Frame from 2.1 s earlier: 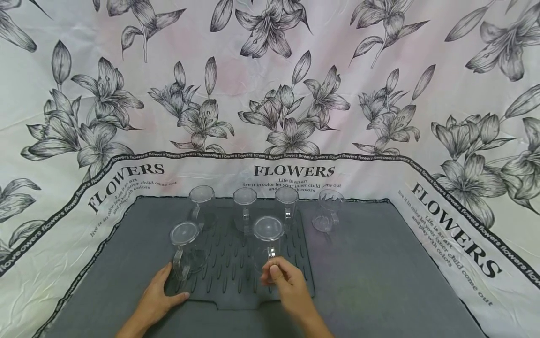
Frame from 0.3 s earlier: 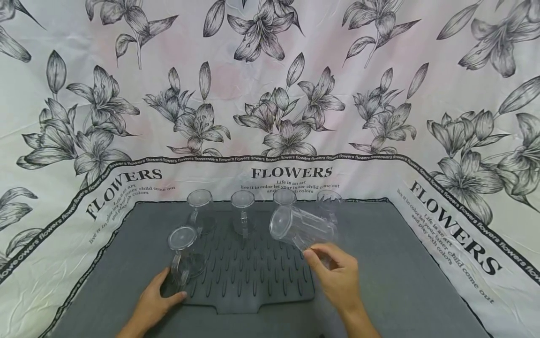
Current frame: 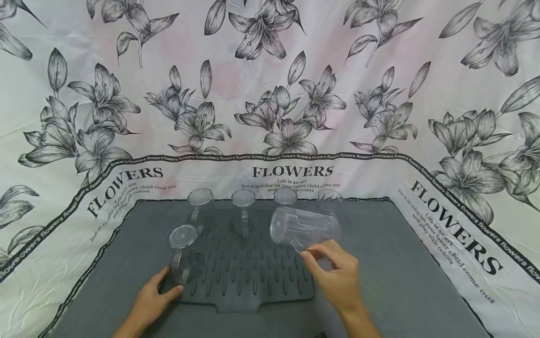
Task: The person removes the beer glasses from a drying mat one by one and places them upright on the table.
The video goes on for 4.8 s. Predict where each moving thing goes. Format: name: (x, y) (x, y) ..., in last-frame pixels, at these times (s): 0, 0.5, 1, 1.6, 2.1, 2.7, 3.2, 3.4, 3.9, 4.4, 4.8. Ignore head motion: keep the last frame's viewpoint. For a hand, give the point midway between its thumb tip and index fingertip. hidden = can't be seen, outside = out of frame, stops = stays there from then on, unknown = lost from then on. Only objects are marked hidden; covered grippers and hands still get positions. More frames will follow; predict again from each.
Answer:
clear beer mug with handle: (305, 228) (308, 228) (309, 227) (310, 225) (308, 226) (302, 227) (298, 228) (298, 229) (296, 230) (294, 235) (286, 230)
left hand: (181, 274) (168, 273) (165, 243) (194, 219) (227, 216) (258, 216) (267, 215) (270, 217) (273, 221) (271, 225) (264, 223)
right hand: (307, 252) (306, 254) (305, 255) (306, 256) (303, 258) (298, 261) (296, 262) (295, 264) (292, 266) (293, 264) (325, 250)

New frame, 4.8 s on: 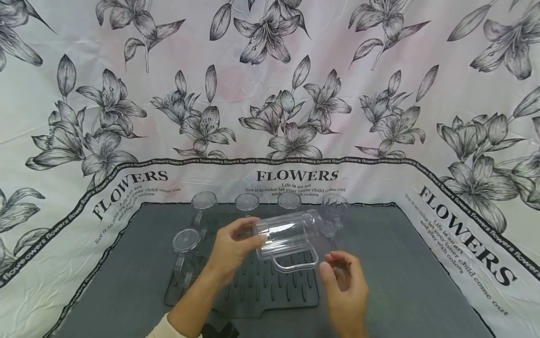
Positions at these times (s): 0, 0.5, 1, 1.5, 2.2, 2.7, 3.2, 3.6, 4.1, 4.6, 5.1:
clear beer mug with handle: (289, 236) (289, 235) (289, 235) (288, 237) (286, 241) (302, 233) (326, 218) (342, 208) (352, 200) (366, 195) (374, 196)
left hand: (267, 228) (268, 231) (272, 238) (274, 246) (277, 252) (265, 238) (229, 227) (186, 231) (172, 243) (172, 252) (174, 264)
right hand: (329, 257) (307, 260) (315, 250) (314, 252) (306, 258) (319, 252) (339, 238) (353, 227) (363, 219) (375, 211) (382, 209)

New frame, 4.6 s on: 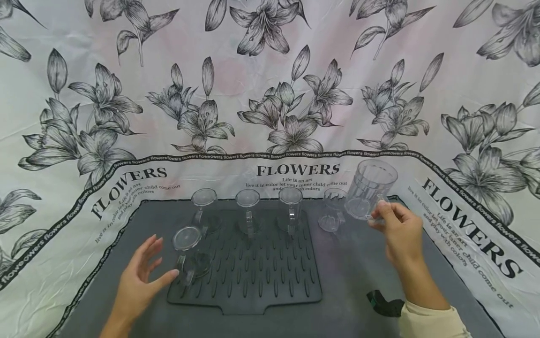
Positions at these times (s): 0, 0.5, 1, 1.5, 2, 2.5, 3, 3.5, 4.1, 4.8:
clear beer mug with handle: (370, 191) (378, 191) (375, 191) (371, 194) (368, 202) (368, 207) (367, 211) stops
left hand: (172, 252) (175, 262) (178, 270) (183, 276) (187, 282) (189, 285) stops
right hand: (378, 206) (386, 204) (384, 204) (382, 207) (378, 212) (377, 217) (375, 220) (377, 219) (399, 226) (388, 236)

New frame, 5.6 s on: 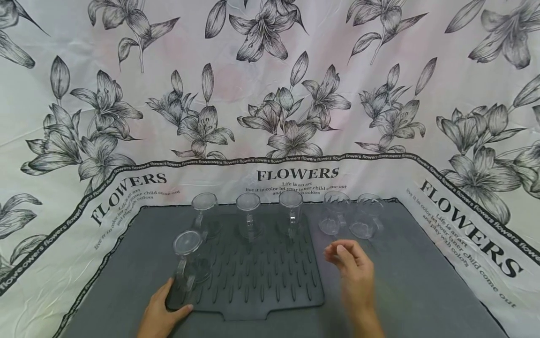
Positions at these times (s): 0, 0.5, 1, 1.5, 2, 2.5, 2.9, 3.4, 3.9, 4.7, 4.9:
right hand: (338, 245) (299, 246) (264, 254) (227, 262) (206, 269) (198, 272) (194, 272) (188, 274) (182, 277) (189, 277) (189, 276)

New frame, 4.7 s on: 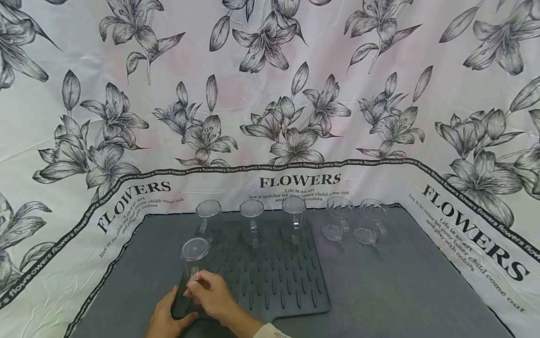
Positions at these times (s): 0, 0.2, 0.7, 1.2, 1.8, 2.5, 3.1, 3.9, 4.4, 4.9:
clear beer mug with handle: (198, 265) (198, 264) (208, 258) (220, 255) (240, 252) (270, 237) (288, 231) (298, 222) (300, 227) (311, 226)
right hand: (194, 283) (194, 282) (205, 279) (219, 276) (242, 275) (271, 261) (290, 254) (311, 244) (309, 254) (311, 259)

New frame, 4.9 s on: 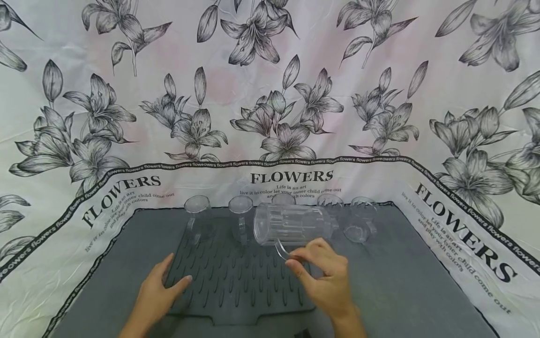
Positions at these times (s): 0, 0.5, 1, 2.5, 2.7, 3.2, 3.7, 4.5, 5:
clear beer mug with handle: (292, 225) (292, 226) (289, 228) (262, 218) (264, 219) (269, 224) (269, 230) (285, 224) (324, 208)
left hand: (188, 262) (220, 228) (250, 213) (238, 217) (241, 223) (252, 235) (257, 244) (237, 247) (206, 252)
right hand: (291, 259) (289, 261) (284, 264) (292, 243) (292, 243) (300, 243) (295, 249) (305, 248) (341, 231)

